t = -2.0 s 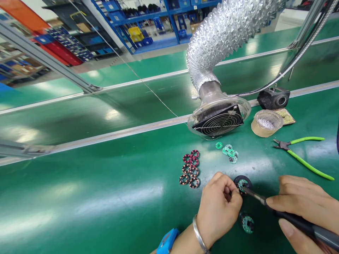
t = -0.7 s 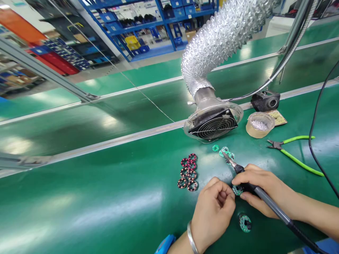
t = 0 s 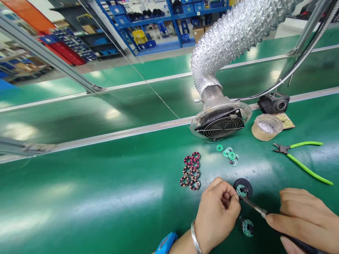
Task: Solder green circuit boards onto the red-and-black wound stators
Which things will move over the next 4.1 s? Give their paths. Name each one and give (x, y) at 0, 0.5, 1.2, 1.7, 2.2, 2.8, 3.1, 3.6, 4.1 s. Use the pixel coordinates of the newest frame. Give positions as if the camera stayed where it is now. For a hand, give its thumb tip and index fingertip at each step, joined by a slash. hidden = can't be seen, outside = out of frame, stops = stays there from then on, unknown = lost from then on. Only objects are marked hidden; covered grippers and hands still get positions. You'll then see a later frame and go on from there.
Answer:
soldering iron: (294, 240) (291, 238) (299, 235) (266, 205) (263, 195) (267, 195) (265, 197) (262, 201) (267, 193)
stator with green circuit board attached: (242, 190) (241, 190) (241, 190) (251, 196) (290, 233) (301, 232) (266, 215) (251, 204) (276, 237)
left hand: (233, 199)/(236, 204) (233, 199)/(236, 204) (232, 200)/(236, 204) (236, 197)/(237, 205) (237, 197)/(240, 204) (240, 194)/(242, 199) (240, 196)/(240, 197) (237, 200)/(243, 195) (242, 215)/(238, 210)
right hand: (281, 232)/(263, 226) (278, 228)/(262, 226) (287, 229)/(271, 224) (250, 197)/(240, 198) (252, 198)/(243, 192) (257, 197)/(248, 191) (253, 198)/(244, 195) (248, 197)/(241, 197) (254, 190)/(242, 186)

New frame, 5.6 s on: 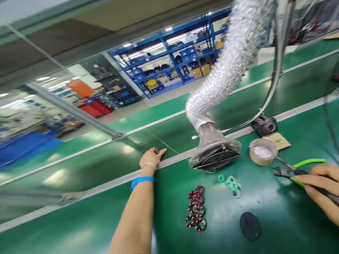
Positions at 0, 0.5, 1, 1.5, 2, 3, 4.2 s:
soldering iron: (315, 184) (296, 206) (274, 230) (271, 223) (265, 242) (261, 232) (260, 229)
red-and-black wound stator: (200, 224) (200, 224) (214, 230) (248, 228) stops

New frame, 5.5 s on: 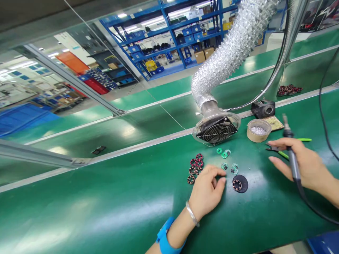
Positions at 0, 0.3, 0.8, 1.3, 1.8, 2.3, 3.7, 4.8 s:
soldering iron: (292, 155) (297, 153) (292, 149) (289, 151) (278, 162) (267, 179) (246, 184) (252, 183)
green-handled cutters: (280, 150) (283, 149) (278, 145) (276, 147) (261, 161) (250, 177) (263, 149) (263, 149)
round green circuit board: (225, 167) (225, 167) (225, 167) (225, 167) (225, 167) (225, 167) (227, 170) (237, 184)
left hand: (224, 180)/(227, 175) (232, 188)/(235, 187) (243, 190)/(241, 181) (239, 187)/(241, 180) (232, 182)/(235, 178) (231, 180)/(233, 183) (228, 173)/(224, 168) (229, 186)/(230, 187)
right hand: (271, 159)/(272, 144) (286, 156)/(285, 146) (279, 151)/(278, 145) (278, 151)/(276, 147) (264, 165)/(261, 159) (255, 179)/(253, 177) (235, 177)/(229, 178) (241, 186)/(234, 182)

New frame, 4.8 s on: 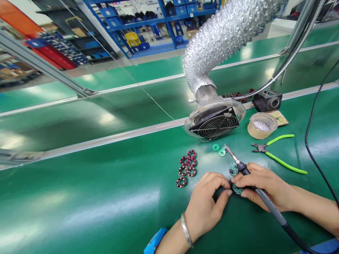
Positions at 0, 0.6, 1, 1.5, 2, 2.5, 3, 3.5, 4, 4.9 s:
soldering iron: (258, 190) (255, 192) (261, 198) (282, 202) (293, 221) (292, 220) (294, 218) (290, 218) (295, 217) (256, 191)
left hand: (228, 191)/(230, 192) (231, 191)/(236, 194) (230, 190)/(234, 196) (227, 191)/(232, 195) (228, 191)/(232, 195) (228, 191)/(232, 195) (227, 191)/(231, 194) (226, 191)/(231, 194) (226, 190)/(231, 194) (234, 196)/(238, 197)
right hand: (244, 192)/(236, 188) (245, 191)/(233, 189) (247, 193)/(238, 196) (264, 195)/(250, 184) (275, 212)/(264, 212) (278, 210)/(267, 211) (279, 212)/(268, 213) (276, 210)/(266, 212) (279, 208)/(269, 208) (245, 186)/(235, 188)

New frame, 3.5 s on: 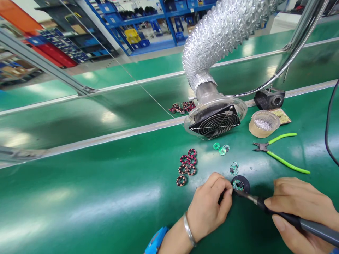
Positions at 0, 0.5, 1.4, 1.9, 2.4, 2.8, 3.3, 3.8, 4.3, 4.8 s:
soldering iron: (293, 220) (299, 219) (257, 192) (259, 198) (259, 198) (256, 191) (262, 175) (260, 172) (256, 182) (256, 184)
round green circuit board: (238, 186) (238, 186) (239, 189) (239, 189) (239, 189) (238, 188) (243, 181) (241, 179) (239, 185) (239, 187)
left hand: (227, 190)/(232, 194) (227, 190)/(231, 194) (235, 196)/(239, 197) (238, 191)/(232, 196) (235, 187)/(229, 193) (237, 198)/(233, 191) (235, 194)/(238, 181) (233, 197)/(239, 201) (228, 192)/(232, 195) (229, 191)/(233, 193)
right hand: (279, 211)/(267, 213) (282, 210)/(271, 210) (246, 186)/(235, 188) (245, 197)/(232, 190) (247, 192)/(233, 187) (246, 191)/(233, 184) (245, 187)/(238, 167) (243, 187)/(237, 165) (244, 192)/(234, 179) (245, 191)/(233, 181)

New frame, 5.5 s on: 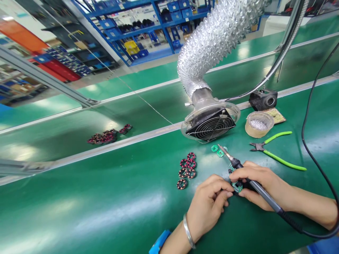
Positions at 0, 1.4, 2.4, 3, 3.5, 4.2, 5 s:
soldering iron: (253, 183) (270, 194) (284, 197) (278, 182) (255, 187) (266, 196) (285, 212)
left hand: (227, 191)/(233, 195) (229, 194)/(229, 197) (228, 193)/(230, 197) (237, 199)/(233, 185) (234, 193)/(232, 187) (231, 191)/(232, 197) (229, 193)/(232, 198)
right hand: (243, 189)/(232, 182) (256, 191)/(240, 182) (273, 202)/(260, 199) (262, 179)/(252, 169) (243, 186)/(232, 182) unknown

